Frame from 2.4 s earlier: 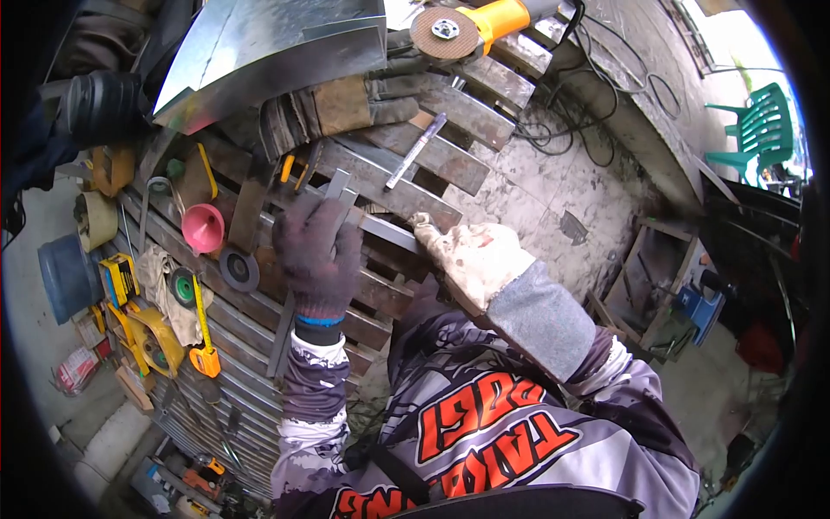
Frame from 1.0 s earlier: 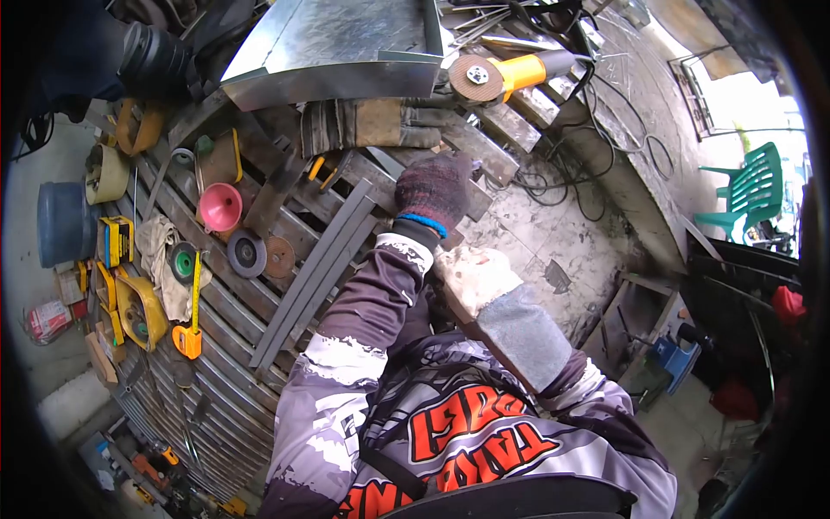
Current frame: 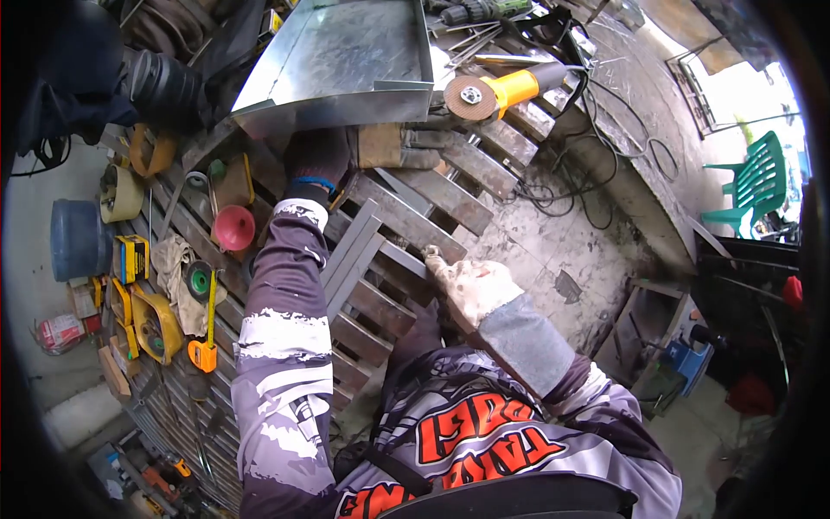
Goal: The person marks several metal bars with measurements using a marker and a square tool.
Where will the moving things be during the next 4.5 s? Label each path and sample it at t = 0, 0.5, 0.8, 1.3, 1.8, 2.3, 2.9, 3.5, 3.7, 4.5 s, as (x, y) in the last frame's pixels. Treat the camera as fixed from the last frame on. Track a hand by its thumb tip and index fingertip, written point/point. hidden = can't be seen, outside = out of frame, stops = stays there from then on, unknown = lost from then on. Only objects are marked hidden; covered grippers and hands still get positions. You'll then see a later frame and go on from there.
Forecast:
white marker pen: hidden hidden hidden hidden (337, 133) (333, 140) (320, 155) (352, 246) (355, 246) (355, 264)
left hand: (340, 121)/(335, 123) (348, 118)/(340, 118) (356, 123)/(343, 113) (338, 136)/(332, 139) (335, 144)/(330, 138) (317, 165)/(320, 139) (302, 161)/(310, 147) (337, 250)/(345, 236) (342, 250)/(350, 236) (338, 268)/(349, 251)

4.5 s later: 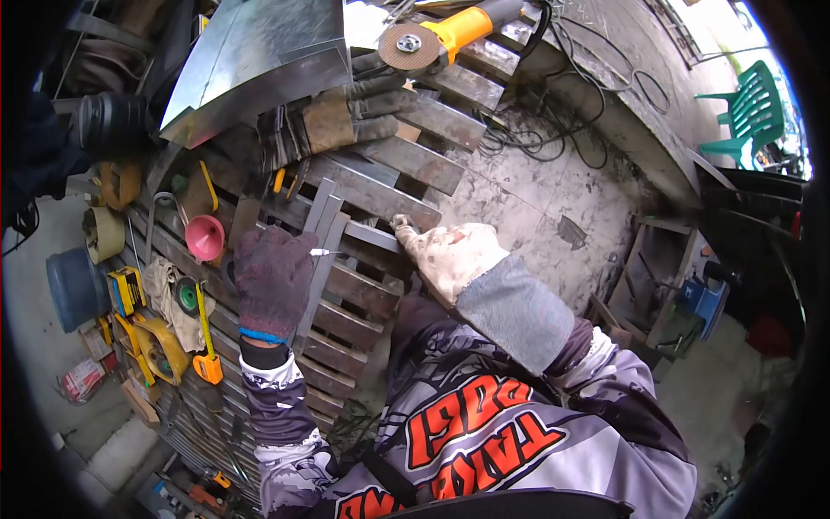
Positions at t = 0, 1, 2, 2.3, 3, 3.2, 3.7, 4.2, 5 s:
white marker pen: (319, 252) (426, 299) (410, 274) (406, 269) (397, 264) (397, 261) stops
short grey metal bar: (386, 241) (399, 257) (424, 266) (413, 258) (410, 251) stops
left hand: (301, 260)/(308, 240) (419, 302)/(421, 251) (408, 276)/(398, 239) (408, 271)/(394, 234) (402, 263)/(387, 227) (400, 261)/(385, 225) (399, 262)/(383, 224) (398, 262)/(381, 225) (394, 268)/(377, 224)
right hand: (433, 255)/(411, 218) (459, 283)/(440, 252) (489, 307)/(469, 271) (488, 285)/(468, 265) (490, 277)/(470, 260) (486, 277)/(467, 255) (485, 277)/(467, 253) (485, 277)/(462, 251) (488, 274)/(460, 245)

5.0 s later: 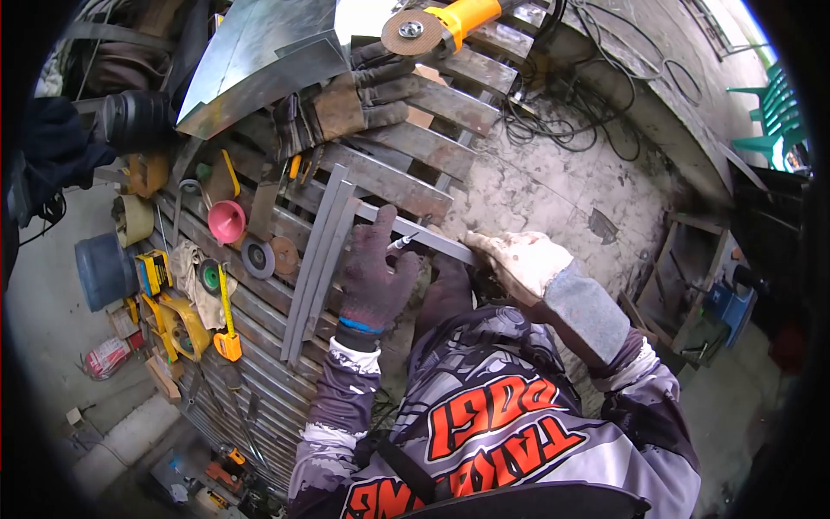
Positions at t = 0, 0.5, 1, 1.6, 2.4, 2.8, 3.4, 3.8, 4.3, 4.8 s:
white marker pen: (401, 241) (323, 223) (331, 217) (331, 217) (332, 216) (328, 258) (383, 360) (328, 334) (355, 324) (361, 314)
short grey metal bar: (415, 232) (415, 232) (414, 232) (414, 231) (413, 231) (429, 235) (373, 325) (318, 284) (344, 307) (351, 300)
left hand: (402, 253)/(386, 208) (312, 231)/(307, 220) (318, 226)/(316, 210) unknown
right hand: (498, 263)/(471, 231) (493, 257)/(476, 239) (493, 257)/(477, 239) (497, 262)/(468, 232) (492, 259)/(475, 239) (509, 267)/(487, 242) (454, 307)/(413, 288) (395, 355)/(379, 317) (455, 269)/(446, 223) (450, 260)/(435, 248)

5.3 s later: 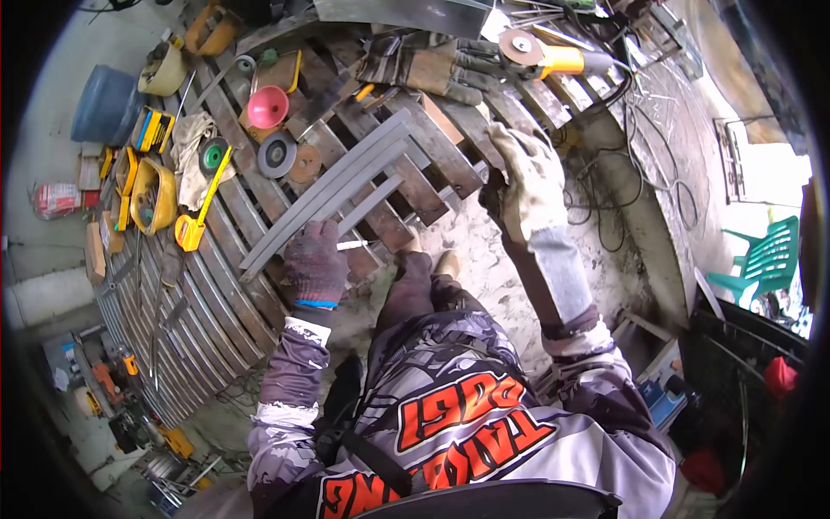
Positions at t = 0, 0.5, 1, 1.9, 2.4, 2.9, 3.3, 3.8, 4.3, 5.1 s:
white marker pen: (350, 245) (355, 237) (354, 230) (355, 227) (382, 210) (381, 210) (379, 214) (375, 211) (366, 190) (371, 192)
short grey metal bar: (349, 222) (353, 209) (351, 204) (350, 202) (355, 194) (374, 181) (383, 179) (382, 178) (357, 187) (357, 187)
left hand: (336, 242)/(332, 232) (340, 235)/(337, 219) (342, 230)/(337, 218) (342, 226)/(340, 219) (369, 209)/(367, 195) (363, 205)/(366, 198) (368, 205)/(369, 193) (368, 202)/(365, 191) (371, 201)/(340, 149) (368, 202)/(349, 160)
right hand: (510, 169)/(497, 131) (485, 163)/(474, 134) (483, 169)/(473, 134) (481, 167)/(473, 135) (482, 167)/(473, 135) (485, 167)/(473, 136) (482, 170)/(477, 136) (479, 173)/(477, 139) (473, 174)/(467, 140) (412, 195)/(411, 152)

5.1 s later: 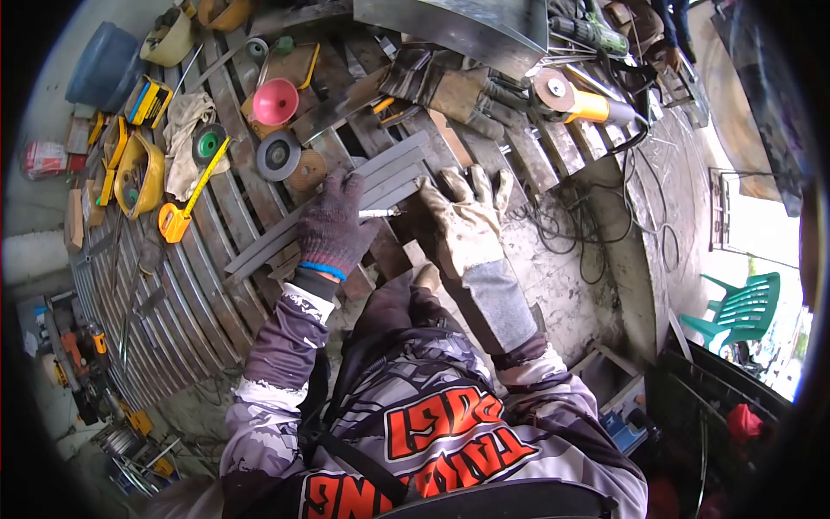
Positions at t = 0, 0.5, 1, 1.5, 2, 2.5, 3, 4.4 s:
white marker pen: (375, 213) (375, 213) (375, 213) (372, 212) (376, 210) (379, 192) hidden hidden
orange and yellow tape measure: (174, 222) (174, 222) (174, 222) (174, 222) (174, 222) (174, 222) (174, 222) (378, 223)
left hand: (370, 222)/(357, 176) (371, 219)/(358, 175) (371, 220)/(357, 177) (373, 218)/(359, 176) (374, 218)/(357, 176) (376, 211)/(359, 176) (466, 296)/(458, 282) (356, 237)/(351, 222)
right hand: (419, 224)/(425, 180) (420, 224)/(426, 180) (424, 223)/(429, 180) (437, 230)/(440, 192) (436, 236)/(441, 197) (475, 241)/(476, 194) (446, 285)/(460, 235) (414, 307)/(385, 279)

